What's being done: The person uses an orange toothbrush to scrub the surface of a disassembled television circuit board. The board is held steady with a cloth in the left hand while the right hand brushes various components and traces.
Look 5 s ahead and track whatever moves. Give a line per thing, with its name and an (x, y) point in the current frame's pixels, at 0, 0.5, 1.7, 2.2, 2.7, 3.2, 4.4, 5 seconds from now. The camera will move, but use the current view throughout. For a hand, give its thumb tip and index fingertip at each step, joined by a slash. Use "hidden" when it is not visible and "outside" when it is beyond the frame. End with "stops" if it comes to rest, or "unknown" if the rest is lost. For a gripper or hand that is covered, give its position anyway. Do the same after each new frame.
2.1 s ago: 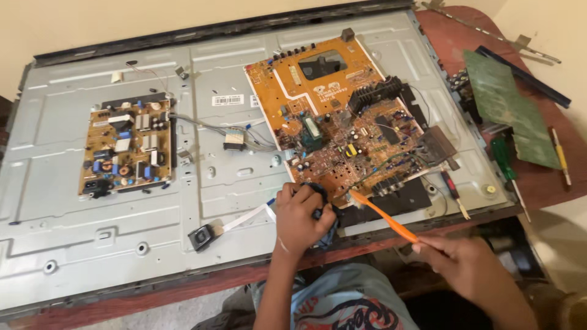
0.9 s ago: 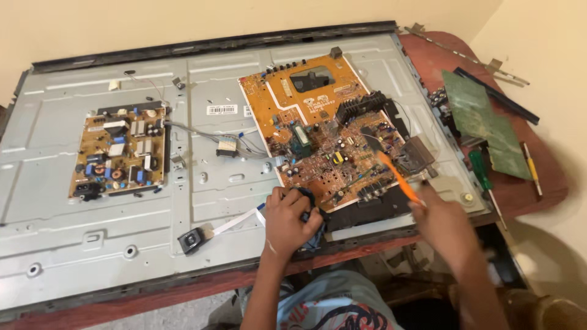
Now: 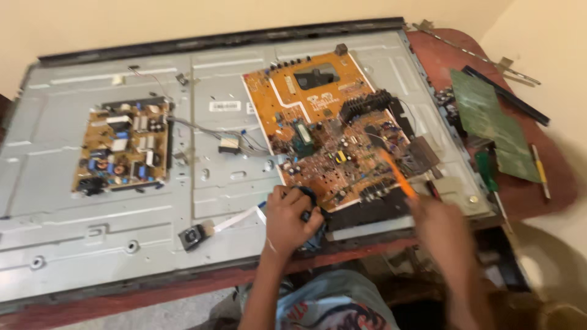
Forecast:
orange toothbrush: (399, 176) (389, 199) (402, 170) (368, 170) (386, 197) (345, 165) (412, 184) (346, 181)
right hand: (411, 200)/(415, 206) (406, 225)/(405, 220) (401, 193)/(406, 197) (371, 187)/(366, 185) (396, 219)/(402, 221) (358, 187)/(368, 192) (433, 213)/(435, 212) (368, 206)/(367, 188)

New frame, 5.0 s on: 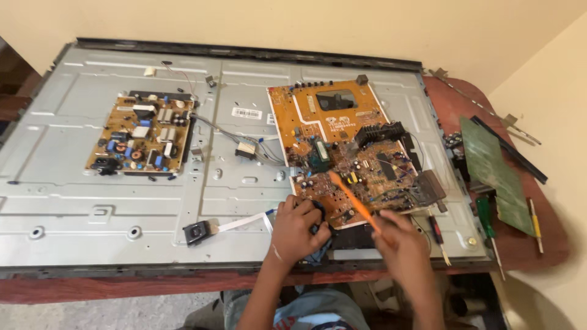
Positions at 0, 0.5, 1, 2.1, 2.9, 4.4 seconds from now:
orange toothbrush: (357, 204) (408, 203) (365, 202) (370, 184) (408, 227) (383, 182)
right hand: (376, 231)/(376, 214) (417, 233)/(423, 221) (372, 240)/(378, 223) (375, 218)/(380, 204) (424, 258)/(428, 245) (389, 209)/(392, 212)

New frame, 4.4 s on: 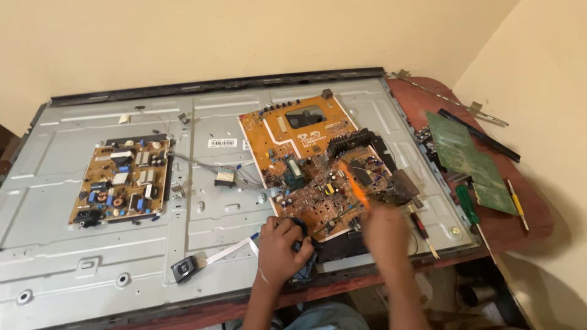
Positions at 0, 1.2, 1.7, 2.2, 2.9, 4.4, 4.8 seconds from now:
orange toothbrush: (356, 187) (366, 196) (324, 205) (392, 228) (326, 203) (335, 219) (393, 228)
right hand: (366, 213)/(370, 215) (374, 221)/(378, 216) (339, 241)/(340, 233) (408, 259)/(414, 246) (342, 233)/(343, 222) (357, 252)/(355, 243) (408, 258)/(413, 242)

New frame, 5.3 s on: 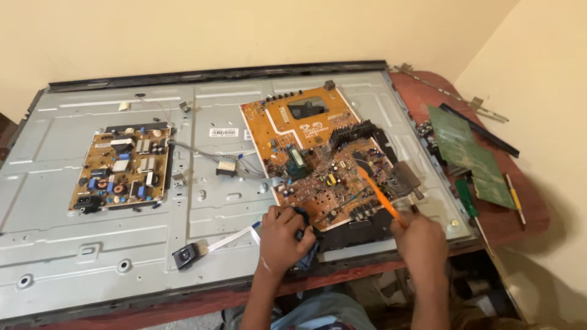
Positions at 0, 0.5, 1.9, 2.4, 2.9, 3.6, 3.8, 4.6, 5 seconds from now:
orange toothbrush: (381, 196) (350, 183) (353, 179) (341, 209) (395, 199) (398, 174) (380, 161) (369, 160) (339, 166)
right hand: (393, 223)/(396, 217) (360, 215)/(363, 210) (366, 206)/(369, 197) (362, 236)/(363, 231) (416, 225)/(415, 211) (429, 187)/(424, 183) (405, 168)/(404, 163) (395, 163)/(392, 157) (367, 175)/(361, 168)

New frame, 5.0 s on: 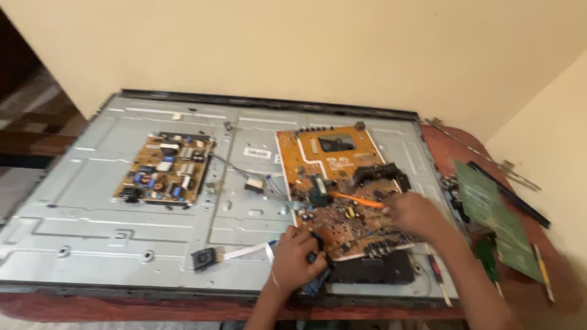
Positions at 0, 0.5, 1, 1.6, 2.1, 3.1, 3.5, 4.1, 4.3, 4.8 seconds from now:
orange toothbrush: (361, 201) (362, 267) (410, 254) (364, 215) (398, 258) (356, 225) (378, 255) (393, 228) (378, 212) (372, 219)
right hand: (387, 213)/(383, 206) (385, 305)/(385, 289) (433, 283)/(437, 273) (362, 250)/(367, 246) (422, 288)/(420, 272) (377, 250)/(378, 236) (396, 279)/(395, 267) (401, 253)/(406, 254) (385, 240)/(390, 226) (381, 244)/(378, 239)

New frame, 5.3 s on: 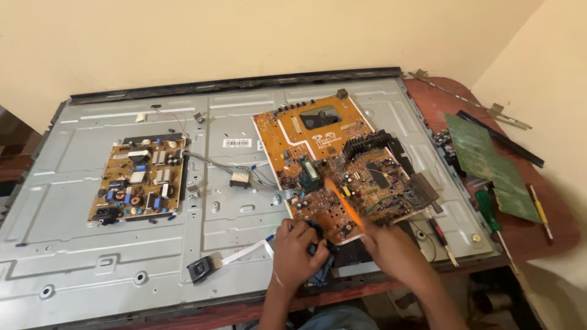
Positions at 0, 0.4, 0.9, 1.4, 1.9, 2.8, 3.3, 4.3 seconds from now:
orange toothbrush: (348, 206) (383, 238) (393, 198) (355, 197) (393, 232) (370, 206) (412, 232) (385, 228)
right hand: (366, 241)/(363, 222) (403, 268)/(401, 257) (402, 224)/(408, 224) (370, 223)/(371, 205) (414, 259)/(416, 277) (382, 234)/(383, 219) (438, 263)/(439, 248) (408, 256)/(407, 238)

